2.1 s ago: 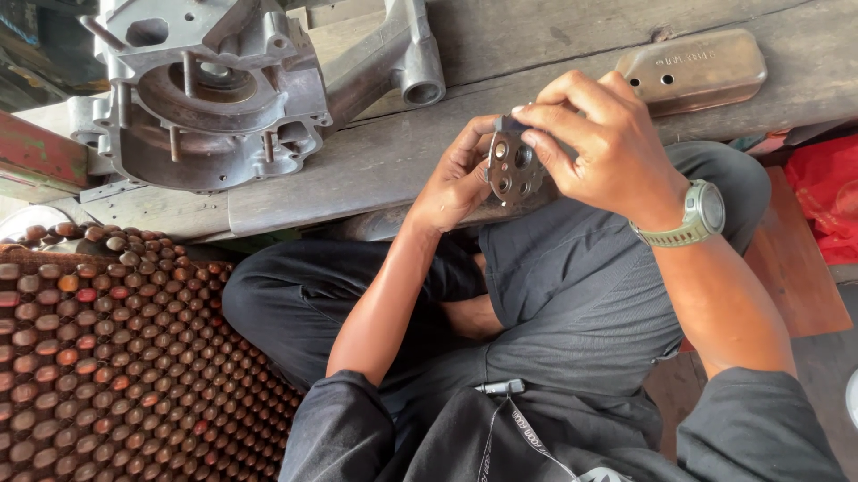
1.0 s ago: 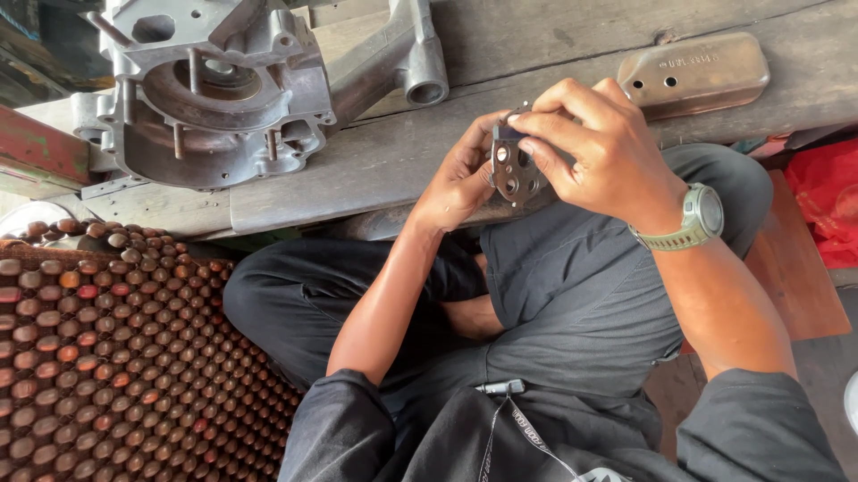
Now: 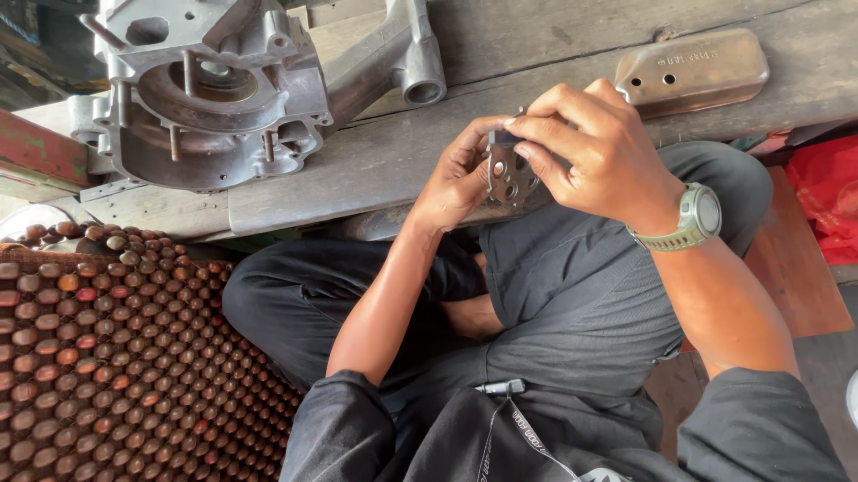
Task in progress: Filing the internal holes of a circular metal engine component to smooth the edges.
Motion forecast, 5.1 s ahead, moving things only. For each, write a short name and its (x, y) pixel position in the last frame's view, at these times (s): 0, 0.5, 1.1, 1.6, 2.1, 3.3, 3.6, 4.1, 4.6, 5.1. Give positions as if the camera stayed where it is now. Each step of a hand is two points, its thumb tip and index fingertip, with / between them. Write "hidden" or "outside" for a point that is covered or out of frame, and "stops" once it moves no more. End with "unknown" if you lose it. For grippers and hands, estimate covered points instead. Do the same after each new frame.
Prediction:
blue flat hand file: (505, 138) (515, 123) (504, 137) (517, 117) (514, 124) (511, 125) (511, 127) (531, 117) (510, 131) (523, 109)
right hand: (523, 141)/(513, 129) (529, 132)/(518, 112) (521, 142)/(509, 123) (531, 125)/(523, 106) (525, 133)/(515, 115) (527, 129)/(517, 112) (523, 130)/(515, 115) (529, 127)/(522, 104) (521, 139)/(511, 125) (534, 114)/(524, 98)

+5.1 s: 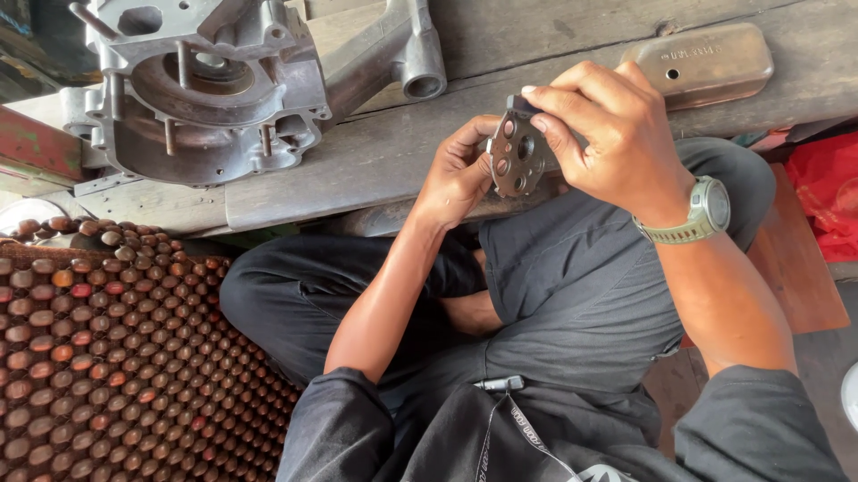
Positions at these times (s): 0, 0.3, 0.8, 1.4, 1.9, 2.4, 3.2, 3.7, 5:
blue flat hand file: (526, 106) (523, 108) (516, 116) (522, 109) (510, 123) (525, 104) (514, 116) (521, 111) (514, 119)
right hand: (537, 111)/(526, 94) (536, 112)/(525, 96) (529, 128)/(517, 108) (533, 116)/(524, 97) (528, 135)/(514, 114) (537, 112)/(525, 92) (532, 126)/(515, 104) (536, 118)/(520, 99) (527, 129)/(511, 106)

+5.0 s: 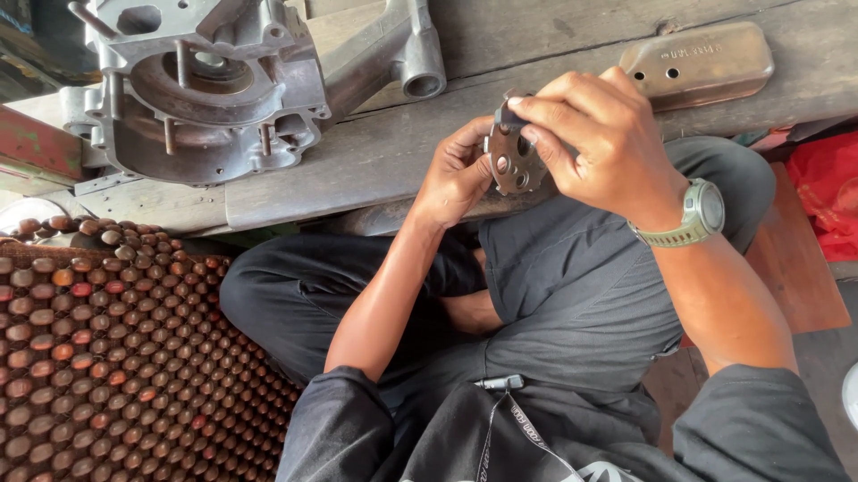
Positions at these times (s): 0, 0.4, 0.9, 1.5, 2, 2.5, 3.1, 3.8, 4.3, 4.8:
blue flat hand file: (513, 118) (518, 113) (530, 101) (513, 116) (528, 102) (515, 123) (526, 105) (526, 105) (515, 121) (518, 117)
right hand: (527, 127)/(511, 104) (531, 121)/(515, 101) (543, 109)/(532, 90) (527, 125)/(511, 103) (543, 107)/(529, 90) (529, 135)/(508, 108) (541, 107)/(526, 89) (538, 109)/(523, 91) (527, 127)/(509, 106) (530, 123)/(512, 104)

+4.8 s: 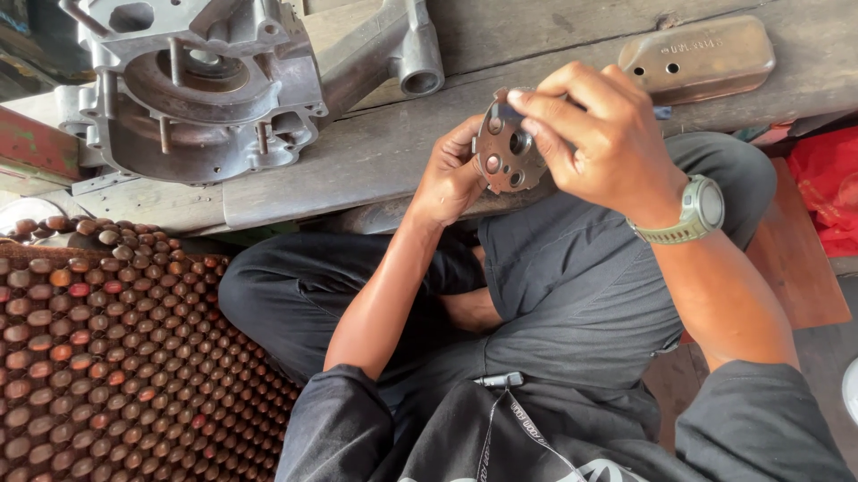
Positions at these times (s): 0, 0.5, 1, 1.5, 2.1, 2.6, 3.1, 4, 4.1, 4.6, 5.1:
round perforated metal plate: (512, 143) (514, 144) (510, 145) (509, 142) (506, 140) (502, 141) (502, 146) (496, 140) stops
blue flat hand file: (517, 112) (527, 100) (509, 130) (512, 120) (546, 126) (553, 128) (570, 113) (568, 116) (562, 127) (578, 108) (562, 123)
left hand: (499, 160)/(503, 119) (501, 162)/(507, 120) (499, 158)/(506, 121) (496, 154)/(505, 120) (493, 153)/(501, 107) (492, 153)/(498, 109) (492, 156)/(503, 116) (488, 149)/(501, 108) (486, 150)/(502, 108) (480, 149)/(499, 106) (480, 151)/(495, 102)
right hand: (529, 119)/(511, 99) (543, 104)/(528, 84) (528, 129)/(509, 105) (527, 127)/(508, 106) (519, 134)/(500, 118) (518, 140)/(498, 122) (530, 121)/(510, 103) (526, 122)/(507, 104) (522, 137)/(497, 121) (531, 112)/(517, 93) (524, 136)/(500, 117)

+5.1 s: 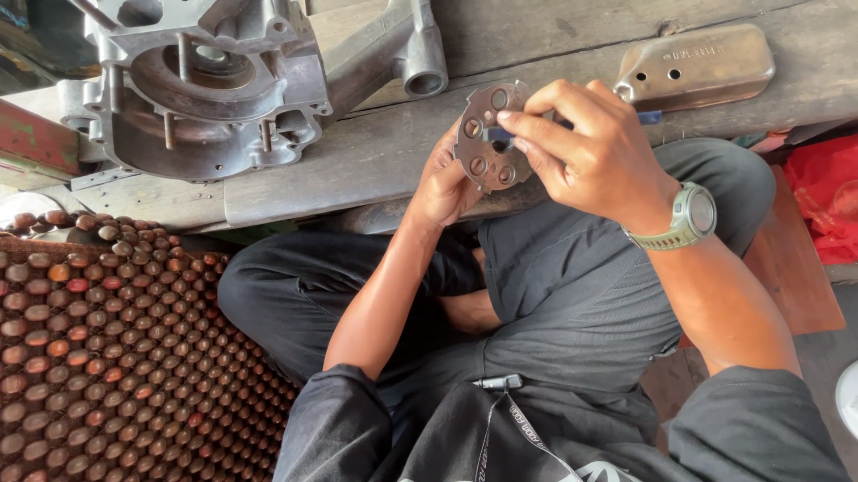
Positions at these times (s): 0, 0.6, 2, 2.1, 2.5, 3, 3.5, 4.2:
blue flat hand file: (566, 126) (578, 113) (580, 109) (576, 114) (568, 122) (568, 118) (581, 108) (578, 108)
left hand: (483, 153)/(497, 104) (482, 155)/(494, 114) (469, 146)/(482, 143) (469, 145)/(487, 140) (477, 148)/(493, 125) (473, 142)/(493, 119) (475, 147)/(491, 129) (490, 147)/(500, 101)
right hand: (527, 138)/(504, 119) (536, 119)/(513, 101) (538, 123)/(517, 103) (531, 127)/(512, 111) (526, 131)/(503, 117) (521, 130)/(500, 115) (537, 115)/(513, 104) (535, 116)/(514, 102)

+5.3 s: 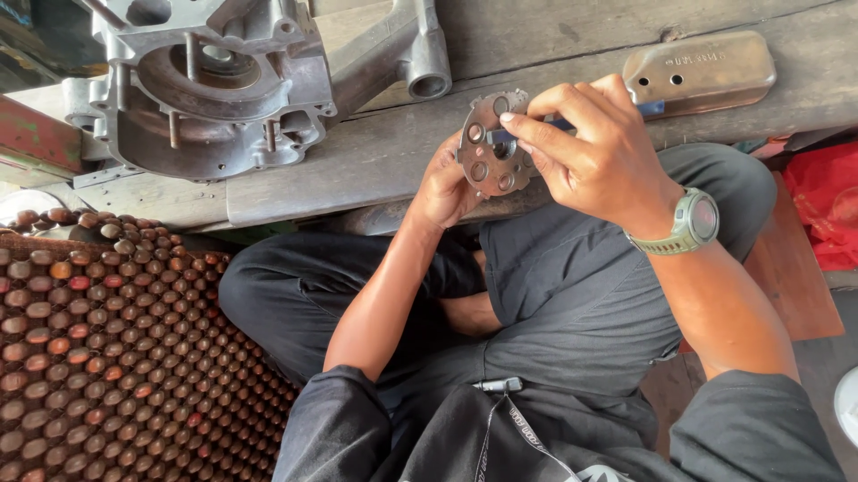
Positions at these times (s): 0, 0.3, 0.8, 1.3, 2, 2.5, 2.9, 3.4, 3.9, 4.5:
blue flat hand file: (570, 123) (571, 125) (576, 114) (573, 122) (569, 122) (574, 117) (582, 110) (568, 123) (570, 116) (558, 129)
left hand: (477, 153)/(500, 125) (480, 153)/(499, 128) (480, 151)/(497, 130) (477, 151)/(494, 132) (473, 151)/(489, 135) (472, 154)/(489, 138) (471, 153)/(490, 138) (472, 151)/(494, 136) (472, 151)/(496, 135) (477, 148)/(501, 113)
right hand: (524, 137)/(505, 121) (524, 138)/(505, 124) (535, 128)/(510, 111) (527, 135)/(505, 123) (520, 137)/(502, 126) (530, 126)/(505, 118) (535, 121)/(513, 108) (518, 138)/(499, 130) (523, 128)/(501, 120) (510, 142)/(490, 132)

